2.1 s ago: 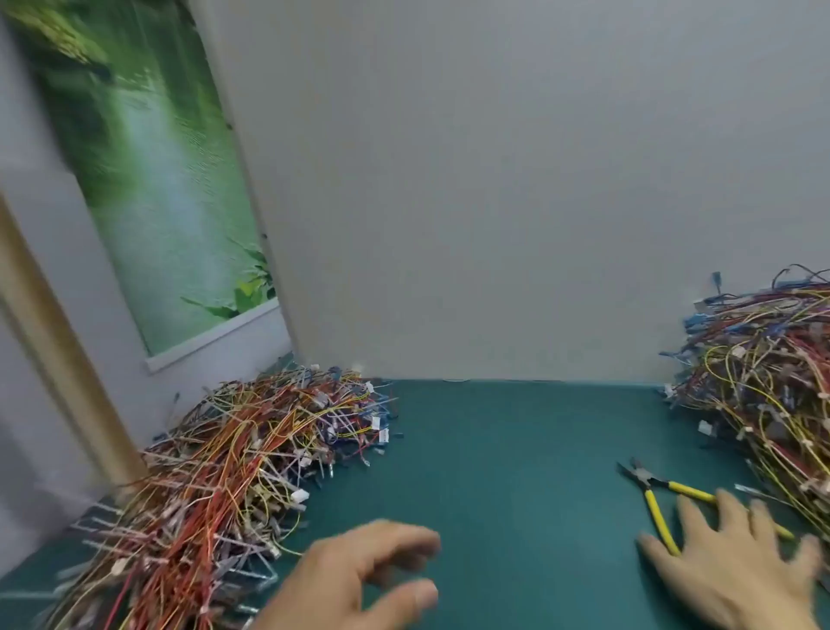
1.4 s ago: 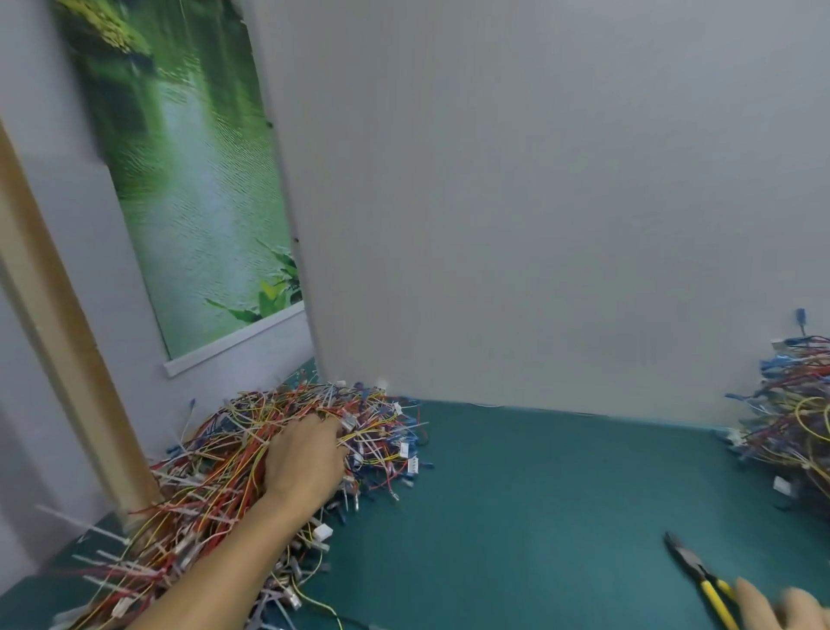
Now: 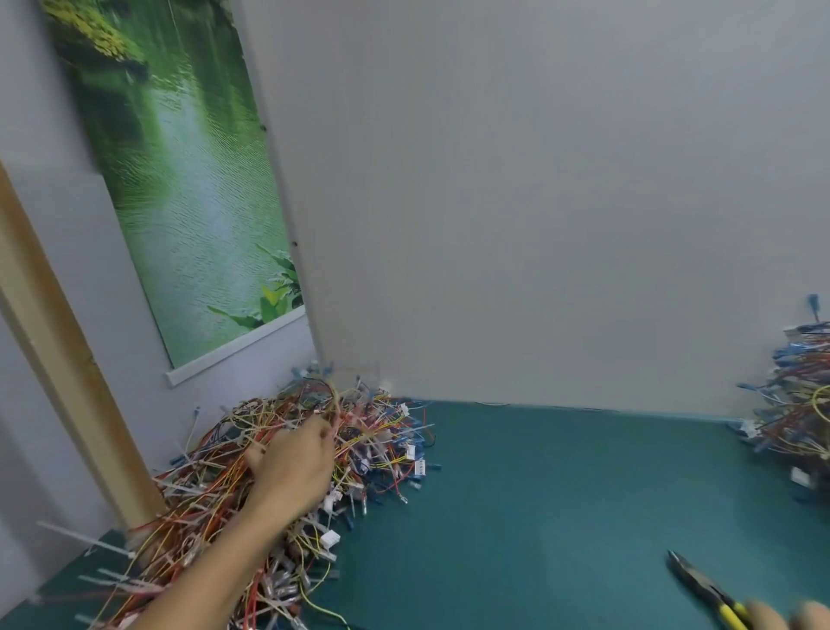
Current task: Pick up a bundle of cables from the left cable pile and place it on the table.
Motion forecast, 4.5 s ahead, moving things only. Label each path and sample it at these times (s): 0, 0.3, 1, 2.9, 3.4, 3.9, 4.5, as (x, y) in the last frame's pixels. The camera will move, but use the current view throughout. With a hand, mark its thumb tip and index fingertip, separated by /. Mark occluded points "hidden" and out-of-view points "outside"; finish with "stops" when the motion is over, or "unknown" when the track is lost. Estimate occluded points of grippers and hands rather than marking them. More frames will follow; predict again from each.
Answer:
yellow-handled pliers: hidden hidden hidden (730, 507) hidden hidden outside
zip-tied bundle of red and yellow cables: hidden hidden hidden (591, 590) hidden hidden outside

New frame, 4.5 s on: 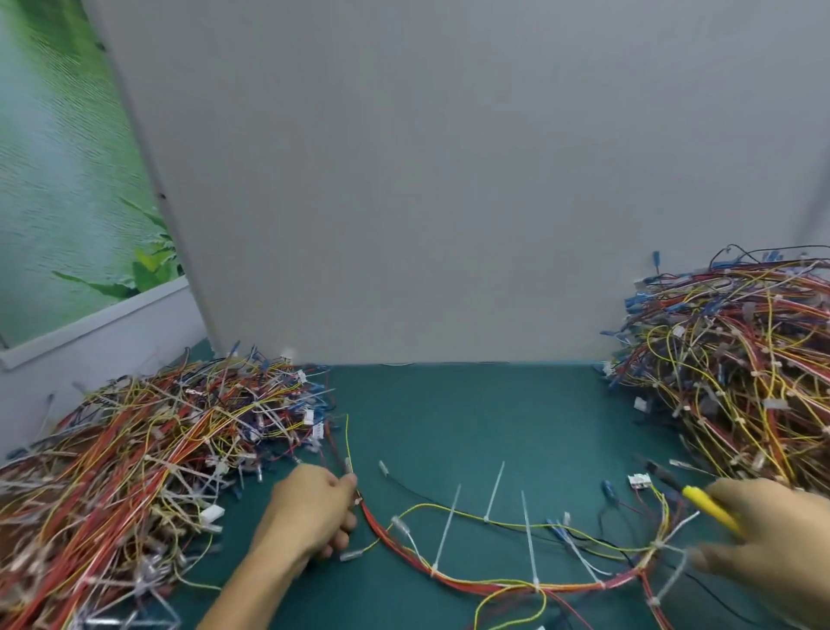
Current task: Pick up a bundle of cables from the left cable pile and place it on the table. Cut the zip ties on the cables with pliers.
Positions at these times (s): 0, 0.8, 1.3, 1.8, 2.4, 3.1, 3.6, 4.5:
yellow-handled pliers: (694, 495) (514, 440) (522, 421) (639, 498) (578, 472) (572, 508) (559, 500) (562, 506)
zip-tied bundle of red and yellow cables: (519, 586) (503, 567) (517, 570) (488, 566) (466, 600) (476, 588) (457, 575) (458, 575)
left hand: (348, 471)/(351, 509) (341, 474)/(349, 481) (408, 484)/(379, 480) (380, 475)/(368, 479) (364, 498)/(354, 481) outside/(553, 569) (501, 560)/(520, 559) (514, 566)/(520, 555)
right hand: (665, 544)/(712, 520) (527, 462)/(531, 457) (514, 434)/(532, 439) (619, 521)/(657, 537) (569, 524)/(584, 519) (602, 538)/(567, 522) (553, 540)/(579, 520) (559, 544)/(574, 525)

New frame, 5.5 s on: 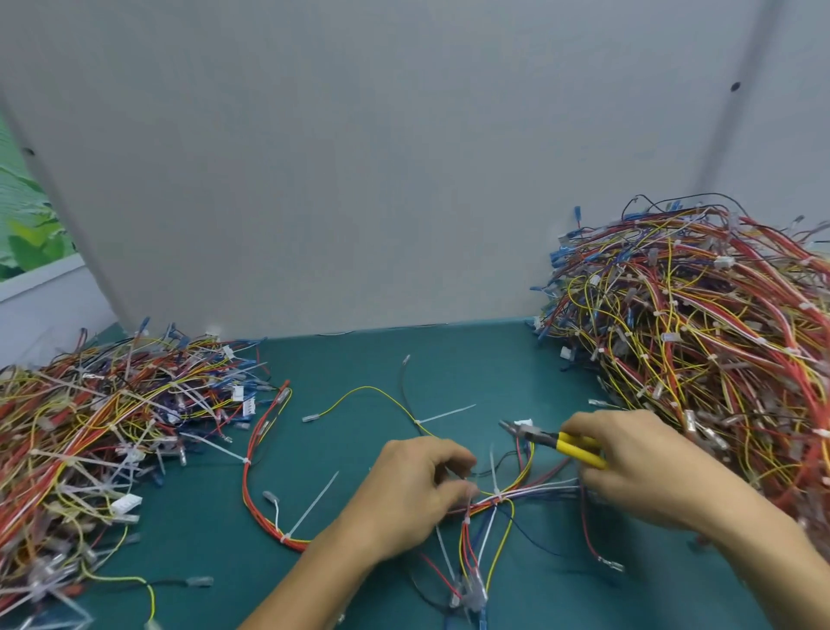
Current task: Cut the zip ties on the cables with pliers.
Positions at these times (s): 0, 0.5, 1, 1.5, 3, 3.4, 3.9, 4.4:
yellow-handled pliers: (560, 443) (567, 485) (554, 498) (549, 501) (550, 498) (552, 509) (531, 517) (521, 529)
zip-tied bundle of red and yellow cables: (402, 520) (377, 530) (377, 535) (375, 539) (404, 535) (388, 538) stops
white zip tie offcuts: hidden hidden hidden hidden (428, 413) (453, 495) (433, 487) (430, 486)
left hand: (475, 481)/(476, 465) (487, 475)/(482, 492) (486, 478)/(485, 492) (488, 478)/(488, 491) (438, 464)/(433, 458) (483, 504)/(468, 509) (462, 492)/(456, 507) (461, 495)/(453, 508)
right hand: (577, 457)/(558, 442) (577, 488)/(556, 474) (571, 494)/(540, 480) (565, 494)/(541, 487) (552, 500)/(546, 477) (562, 506)/(561, 499) (541, 511)/(517, 494) (532, 528)/(524, 525)

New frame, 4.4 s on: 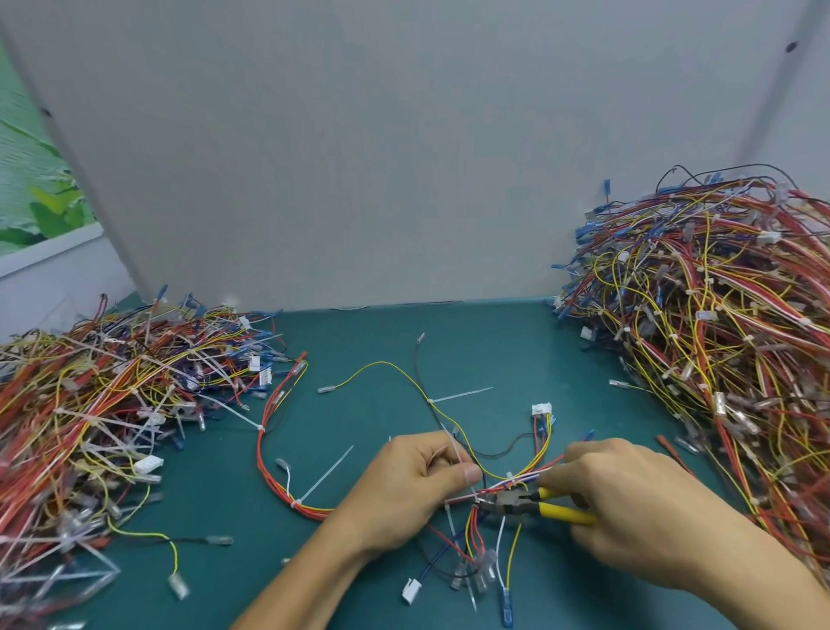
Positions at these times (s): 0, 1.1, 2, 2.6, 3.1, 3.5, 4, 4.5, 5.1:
yellow-handled pliers: (539, 504) (538, 503) (531, 500) (529, 502) (528, 502) (530, 503) (534, 505) (523, 503) (508, 504)
white zip tie offcuts: (447, 459) (444, 456) (447, 506) (453, 506) (458, 505) (462, 505) (447, 483) (426, 464) (425, 467)
left hand: (479, 468)/(470, 480) (479, 471)/(468, 480) (443, 503)/(465, 501) (438, 488)/(434, 488) (464, 491)/(448, 481) (446, 498)/(445, 488) (452, 466)/(439, 481) (445, 468)/(444, 483) (449, 474)/(448, 487)
right hand: (551, 503)/(543, 500) (553, 493)/(544, 488) (546, 485)/(529, 477) (549, 495)/(534, 488) (550, 494)/(526, 483) (551, 497)/(538, 490) (555, 499)/(543, 492) (539, 489)/(532, 484) (525, 494)/(517, 485)

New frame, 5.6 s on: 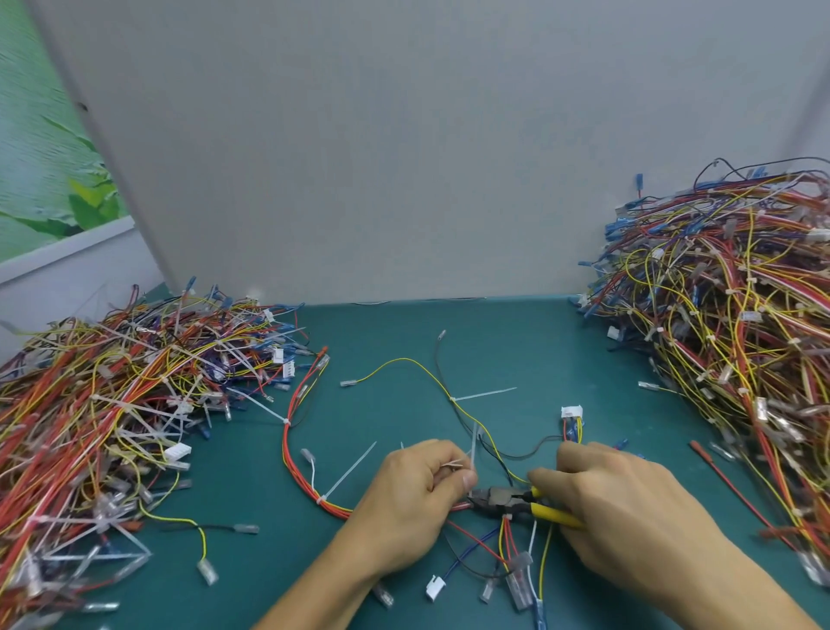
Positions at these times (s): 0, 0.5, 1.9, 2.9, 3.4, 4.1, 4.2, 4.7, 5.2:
yellow-handled pliers: (532, 504) (531, 503) (481, 496) (488, 483) (491, 483) (487, 489) (487, 489) (464, 494) (454, 489)
zip-tied bundle of red and yellow cables: (438, 510) (438, 512) (407, 511) (431, 500) (432, 500) (433, 503) (433, 503) (430, 507) (434, 509)
white zip tie offcuts: (453, 464) (450, 460) (393, 445) (395, 440) (395, 440) (395, 441) (395, 441) (311, 412) (359, 442)
left hand: (471, 471)/(472, 489) (466, 463)/(463, 483) (415, 458)/(377, 482) (437, 465)/(423, 475) (434, 465)/(422, 474) (433, 465)/(424, 476) (435, 463)/(425, 478) (323, 397)/(322, 404) (369, 460)/(362, 472)
right hand: (544, 492)/(540, 477) (547, 492)/(541, 478) (507, 487)/(512, 487) (511, 474)/(533, 484) (510, 472)/(532, 483) (532, 477)/(533, 476) (533, 476)/(535, 473) (464, 507)/(486, 490) (460, 486)/(466, 471)

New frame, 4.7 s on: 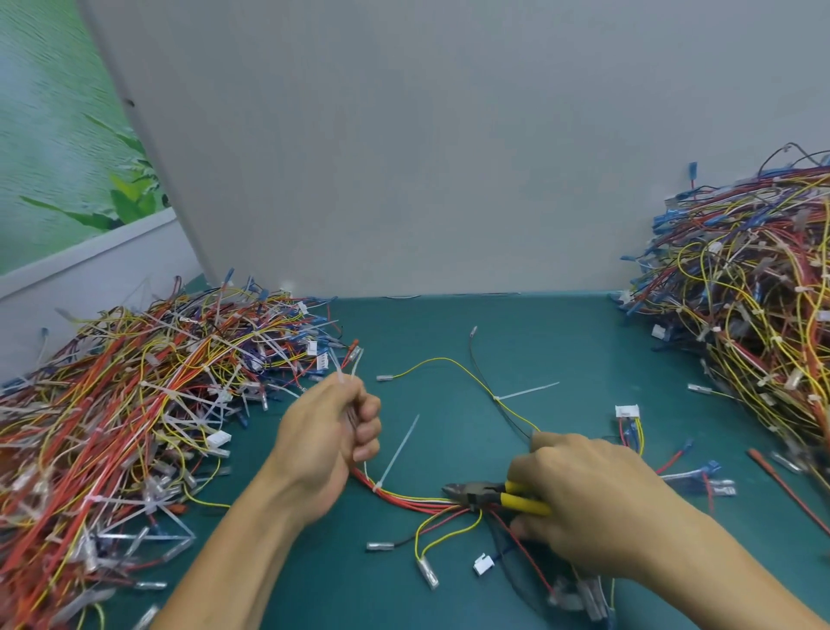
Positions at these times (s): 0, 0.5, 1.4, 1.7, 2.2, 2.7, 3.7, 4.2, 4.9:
yellow-handled pliers: (503, 495) (493, 489) (488, 501) (487, 501) (481, 505) (477, 508) (460, 506) (450, 473) (388, 455)
zip-tied bundle of red and yellow cables: (467, 507) (471, 509) (492, 523) (492, 524) (491, 526) (493, 528) (493, 525) (498, 527) (488, 541)
white zip tie offcuts: (348, 405) (394, 437) (414, 437) (415, 437) (413, 437) (415, 438) (280, 386) (337, 410) (344, 401)
left hand: (359, 390)/(359, 397) (404, 455)/(397, 467) (438, 462)/(421, 477) (440, 462)/(421, 478) (440, 461)/(422, 476) (441, 460)/(418, 476) (308, 412)/(312, 392) (358, 420)/(361, 424) (365, 410)/(339, 453)
right hand: (503, 508)/(526, 491) (500, 486)/(505, 471) (506, 490)/(502, 473) (503, 494)/(502, 473) (501, 499)/(498, 487) (502, 508)/(502, 508) (455, 516)/(474, 493) (449, 474)/(467, 463) (392, 465)/(415, 456)

